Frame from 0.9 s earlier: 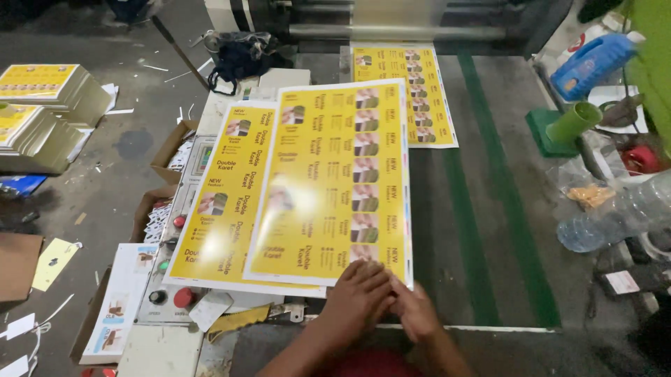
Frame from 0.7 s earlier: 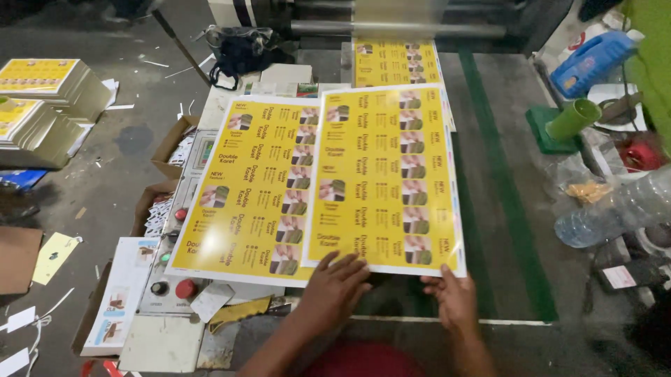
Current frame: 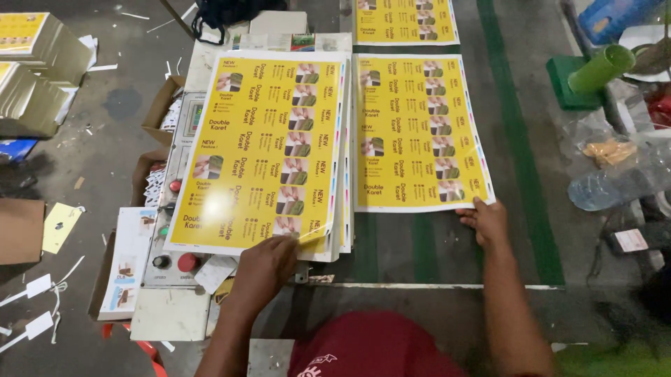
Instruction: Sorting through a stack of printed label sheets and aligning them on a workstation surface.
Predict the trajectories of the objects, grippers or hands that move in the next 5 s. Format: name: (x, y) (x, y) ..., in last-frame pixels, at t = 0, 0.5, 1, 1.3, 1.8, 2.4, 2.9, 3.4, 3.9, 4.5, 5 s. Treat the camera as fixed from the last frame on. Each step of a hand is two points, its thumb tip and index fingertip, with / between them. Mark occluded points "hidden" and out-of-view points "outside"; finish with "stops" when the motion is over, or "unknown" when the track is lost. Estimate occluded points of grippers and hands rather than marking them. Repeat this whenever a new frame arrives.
yellow printed label sheet: (419, 132) (394, 91) (394, 91) (394, 91) (394, 91) (394, 91) (394, 91) hidden hidden hidden hidden
yellow printed label sheet: (265, 152) (221, 178) (342, 205) (428, 180) (425, 154) (467, 107) stops
yellow printed label sheet: hidden hidden (229, 173) (229, 173) (270, 151) (309, 183) (381, 208) (441, 206) (423, 154) (409, 80) (409, 80)
yellow printed label sheet: hidden hidden hidden hidden hidden (216, 169) (216, 169) (278, 150) (277, 156) (302, 222) (404, 199)
left hand: (298, 255)/(297, 244) (302, 256)/(300, 247) (371, 273)/(373, 260) (314, 270)/(292, 228) (289, 247)/(290, 244) (372, 272)/(376, 258) (324, 248)/(323, 238) (288, 246)/(292, 237) (274, 232)/(274, 230) (394, 288)/(393, 277) (317, 276)/(302, 234)
right hand: (479, 199)/(481, 195) (441, 210)/(438, 200) (444, 253)/(436, 247) (502, 259)/(501, 253) (473, 226)/(475, 219) (397, 277)/(388, 252) (470, 271)/(464, 261) (512, 295)/(509, 285) (479, 226)/(482, 218) (404, 276)/(391, 272) (496, 269)/(490, 265)

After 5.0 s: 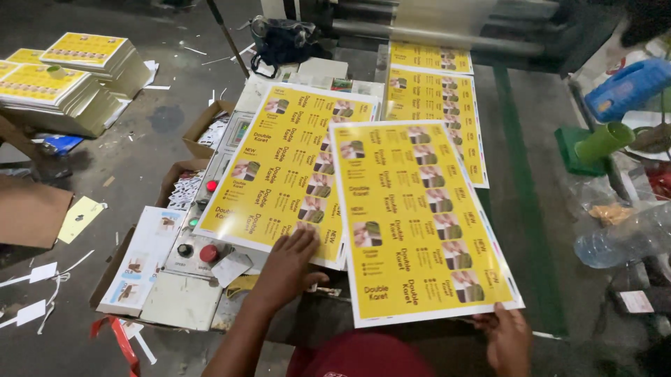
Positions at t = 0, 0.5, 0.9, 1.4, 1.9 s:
yellow printed label sheet: (417, 220) (445, 240) (436, 197) (439, 169) (439, 169)
yellow printed label sheet: (290, 168) (299, 158) (300, 161) (328, 197) (392, 224)
left hand: (324, 280)/(316, 237) (298, 235)/(298, 227) (308, 236)/(310, 232) (371, 283)/(374, 273) (338, 262)/(345, 254)
right hand: (500, 307)/(494, 302) (515, 343)/(509, 338) (486, 281)/(486, 277) (417, 300)/(414, 286) (475, 304)/(471, 300)

